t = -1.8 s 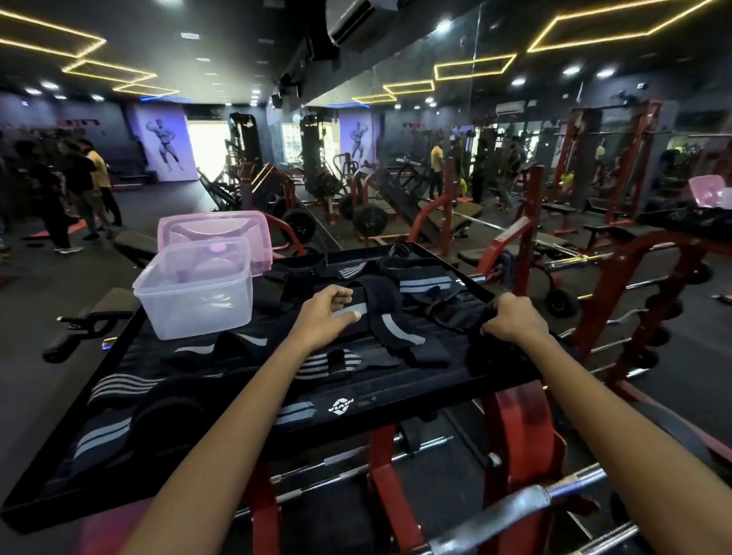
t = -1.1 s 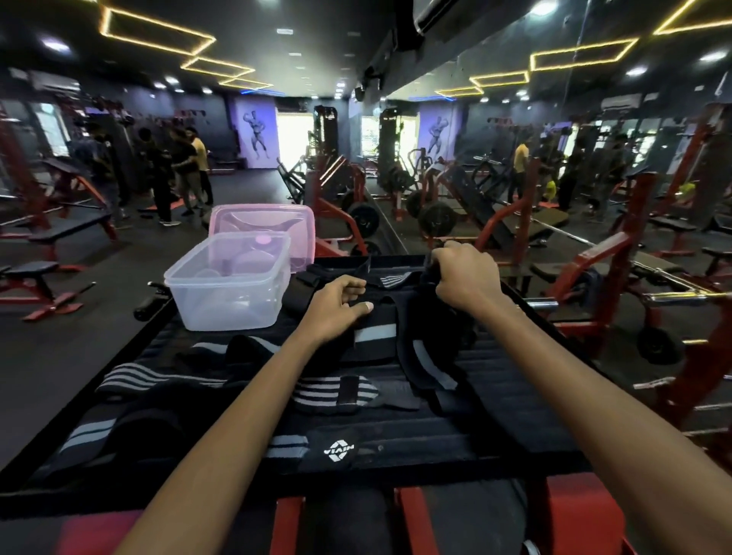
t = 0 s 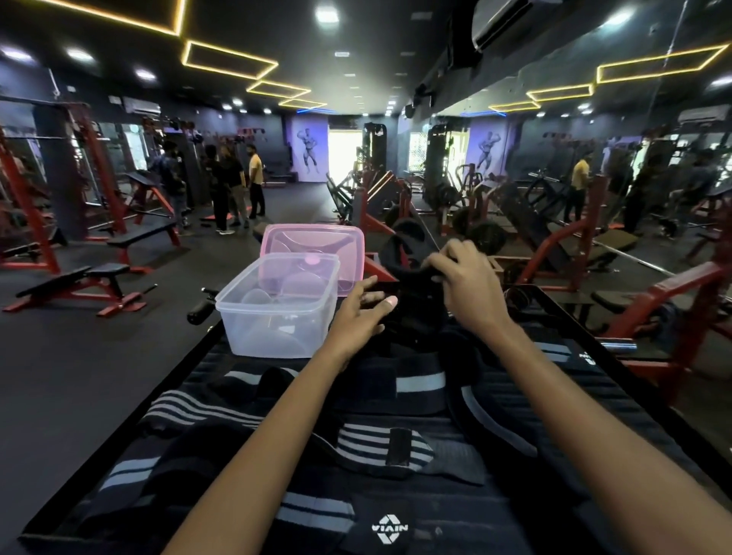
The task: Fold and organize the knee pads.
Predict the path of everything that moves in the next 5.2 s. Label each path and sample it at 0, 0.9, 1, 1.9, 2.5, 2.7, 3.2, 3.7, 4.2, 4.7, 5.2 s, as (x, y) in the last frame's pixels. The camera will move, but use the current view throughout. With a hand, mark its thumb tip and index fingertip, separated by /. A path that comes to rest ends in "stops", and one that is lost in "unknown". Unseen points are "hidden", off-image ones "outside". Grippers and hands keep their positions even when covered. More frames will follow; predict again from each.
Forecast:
black padded strap with red-white logo: (412, 269) (388, 305) (388, 305) (387, 300) (379, 301) (370, 302) (375, 303) (394, 312) (409, 320) stops
left hand: (392, 298)/(384, 282) (366, 308)/(361, 283) (364, 308)/(358, 278) (375, 285)/(356, 269) (374, 289)/(351, 262) (365, 290)/(328, 261) (373, 291)/(363, 271) (395, 306)/(395, 285) (407, 319)/(399, 292) (398, 315)/(356, 277) (418, 337)/(388, 284)
right hand: (446, 277)/(432, 264) (395, 337)/(412, 305) (397, 337)/(426, 311) (387, 341)/(416, 304) (385, 341)/(408, 302) (383, 344)/(405, 304) (382, 341)/(406, 301) (385, 338)/(409, 300) (420, 327)/(428, 309) (469, 318)/(433, 311) (451, 308)/(444, 297)

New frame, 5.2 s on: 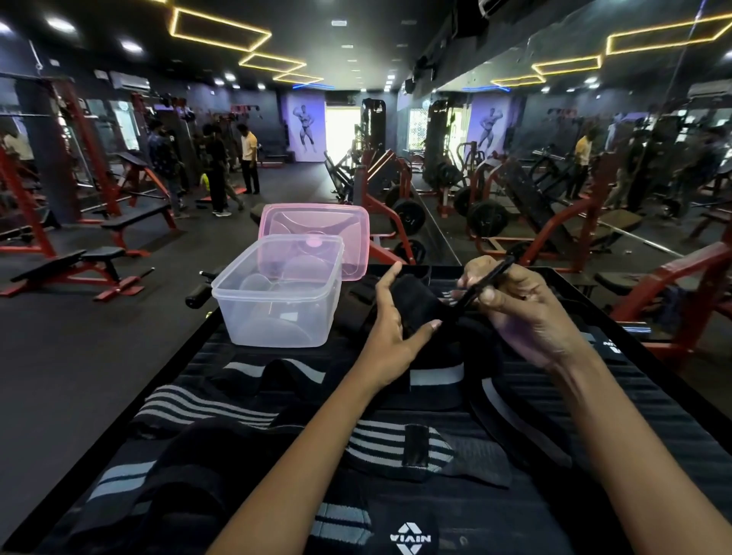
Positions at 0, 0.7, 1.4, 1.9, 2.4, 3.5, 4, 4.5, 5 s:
black padded strap with red-white logo: (426, 304) (439, 301) (414, 303) (402, 326) (400, 327) (425, 302) (425, 299) (429, 290) (433, 293)
left hand: (435, 326)/(401, 268) (429, 347)/(432, 283) (410, 285)/(418, 283) (394, 298)/(401, 307) (383, 298)/(381, 287) (413, 306)/(392, 293) (399, 298)/(389, 259) (427, 332)/(413, 292) (428, 341)/(429, 317)
right hand: (483, 297)/(471, 283) (438, 286)/(439, 275) (423, 297)/(428, 284) (408, 340)/(414, 311) (446, 328)/(430, 315) (466, 287)/(462, 285) (457, 294)/(458, 278) (474, 273)/(450, 279) (482, 271)/(459, 274)

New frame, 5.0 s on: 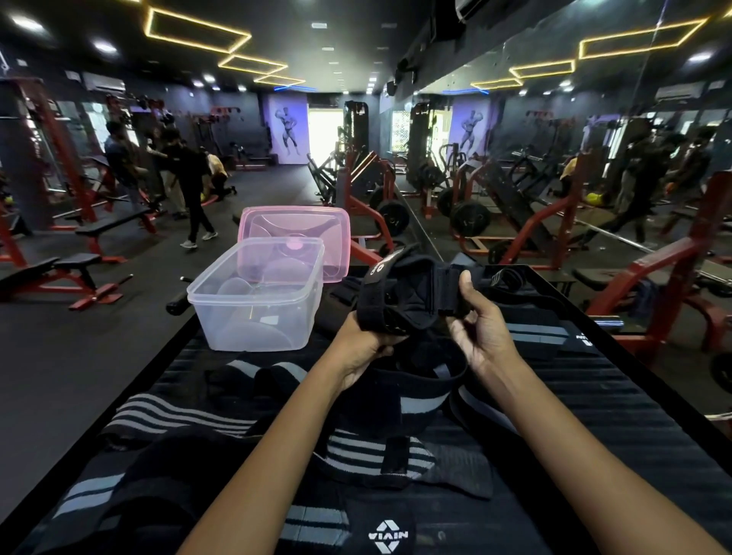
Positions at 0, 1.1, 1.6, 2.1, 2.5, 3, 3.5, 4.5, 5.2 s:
black padded strap with red-white logo: (409, 292) (405, 299) (412, 303) (395, 306) (395, 314) (379, 315) (395, 296) (398, 297) (388, 309)
black knee wrap with single grey stripe: (412, 396) (412, 396) (412, 396) (412, 396) (417, 394) (430, 398) (433, 415) (431, 420) (431, 420)
left hand: (407, 340)/(407, 316) (398, 341)/(373, 307) (393, 332)/(389, 305) (388, 321)/(376, 303) (380, 321)/(370, 311) (356, 326)/(349, 315) (379, 306)/(369, 293) (362, 295)/(372, 289) (368, 287)/(376, 293)
right hand: (456, 269)/(435, 273) (450, 277)/(451, 275) (444, 289)/(450, 305) (392, 331)/(412, 334) (410, 338)/(422, 344) (435, 355)/(452, 355) (450, 305)/(460, 321) (410, 332)/(415, 280) (401, 346)/(395, 297)

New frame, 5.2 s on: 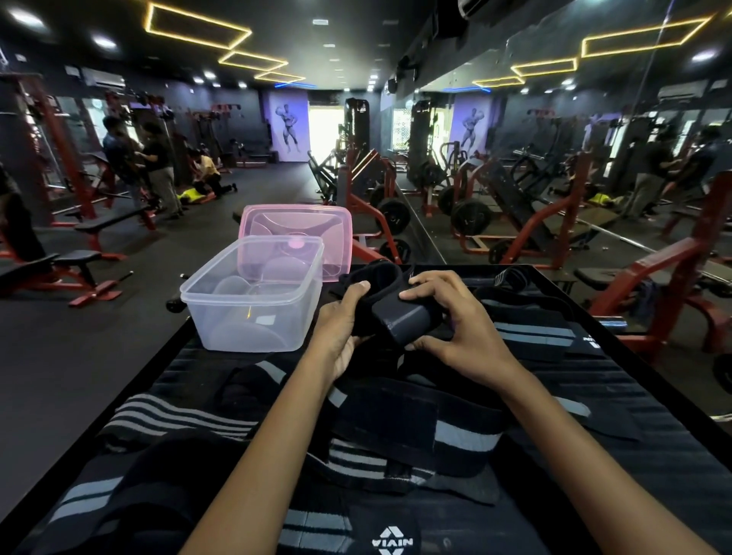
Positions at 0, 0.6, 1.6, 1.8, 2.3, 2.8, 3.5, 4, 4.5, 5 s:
black padded strap with red-white logo: (392, 309) (398, 320) (404, 308) (406, 308) (412, 319) (421, 315) (579, 320) (598, 352) stops
black padded strap with red-white logo: (349, 303) (349, 303) (349, 303) (349, 303) (349, 303) (349, 303) (349, 303) (349, 303) (349, 303) (342, 280)
black knee wrap with single grey stripe: (432, 426) (432, 426) (432, 426) (432, 426) (432, 426) (432, 426) (450, 427) (451, 426) (436, 423) (436, 423)
left hand: (372, 287)/(379, 293) (381, 297)/(376, 282) (399, 313)/(386, 275) (397, 308)/(391, 277) (399, 304)/(404, 291) (418, 304)/(400, 281) (482, 384)/(479, 349) (473, 380)/(473, 362) (435, 342)/(433, 324) (370, 323)/(367, 308)
right hand: (406, 347)/(400, 297) (405, 352)/(402, 297) (403, 339)/(419, 268) (414, 330)/(418, 271) (415, 322)/(418, 301) (401, 355)/(429, 269) (541, 339)/(595, 304) (555, 369)/(614, 338) (496, 314)/(528, 281) (361, 310)/(363, 290)

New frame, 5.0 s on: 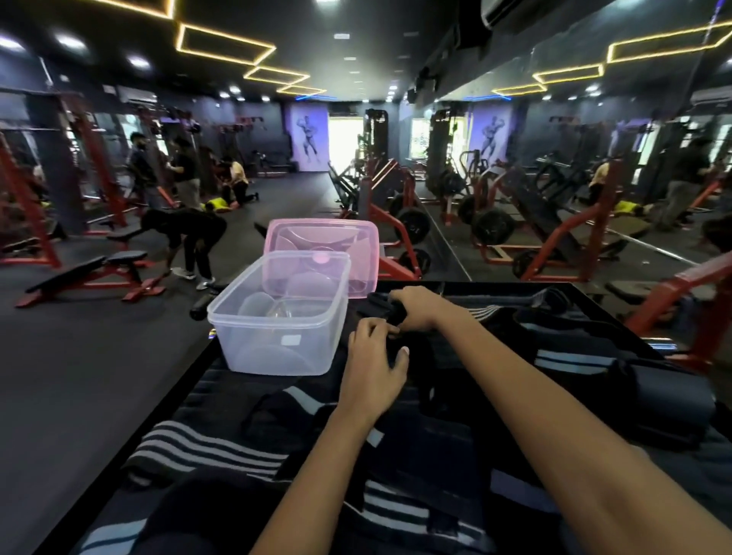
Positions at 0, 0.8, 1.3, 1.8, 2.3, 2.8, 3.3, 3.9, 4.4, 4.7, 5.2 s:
black padded strap with red-white logo: (384, 312) (430, 361) (449, 356) (493, 359) (479, 361) (475, 368) (461, 379) (447, 369) (449, 380) (465, 380) (462, 378)
left hand: (404, 349)/(399, 332) (429, 375)/(407, 310) (431, 367)/(418, 294) (434, 366)/(422, 304) (442, 369)/(434, 305) (443, 375)/(440, 308) (443, 367)/(445, 322) (438, 360)/(417, 322) (400, 363)/(414, 342) (407, 370)/(425, 342) (403, 371)/(433, 344)
right hand: (391, 332)/(393, 309) (414, 311)/(415, 317) (494, 355)/(487, 325) (549, 320)/(516, 305) (492, 330)/(502, 338) (490, 329)/(481, 325) (455, 338)/(447, 325) (444, 365)/(445, 354) (474, 386)/(479, 370) (499, 364)/(498, 343) (495, 342)/(500, 330)

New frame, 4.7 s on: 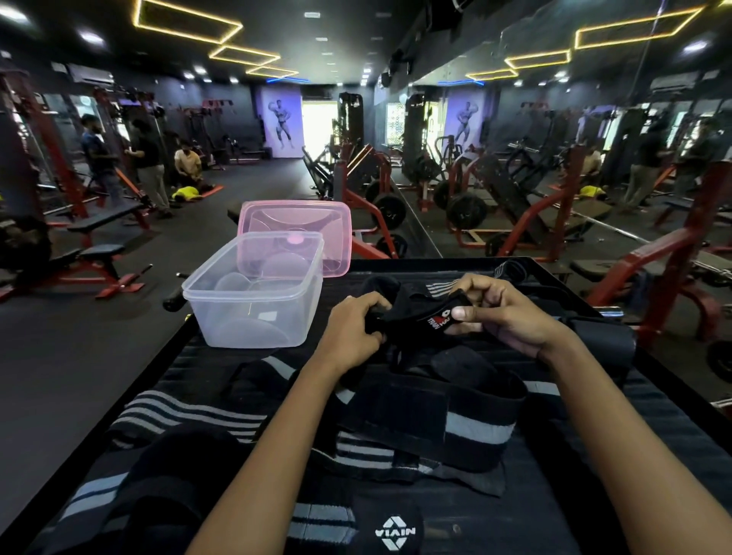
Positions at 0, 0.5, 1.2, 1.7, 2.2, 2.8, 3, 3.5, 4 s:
black padded strap with red-white logo: (412, 317) (415, 319) (412, 330) (398, 298) (394, 280) (387, 281) (395, 283) (405, 306) (409, 311)
left hand: (377, 336)/(393, 309) (373, 336)/(400, 311) (376, 348)/(414, 330) (380, 323)/(389, 284) (380, 280)/(383, 265) (368, 274)/(361, 268) (372, 276)/(347, 257) (412, 345)/(389, 288) (407, 324)/(400, 283)
right hand: (454, 319)/(455, 304) (453, 303)/(458, 294) (432, 314)/(428, 302) (429, 319)/(416, 281) (412, 340)/(412, 308) (430, 331)/(446, 294) (439, 330)/(447, 292) (432, 322)/(437, 280) (423, 333)/(426, 289)

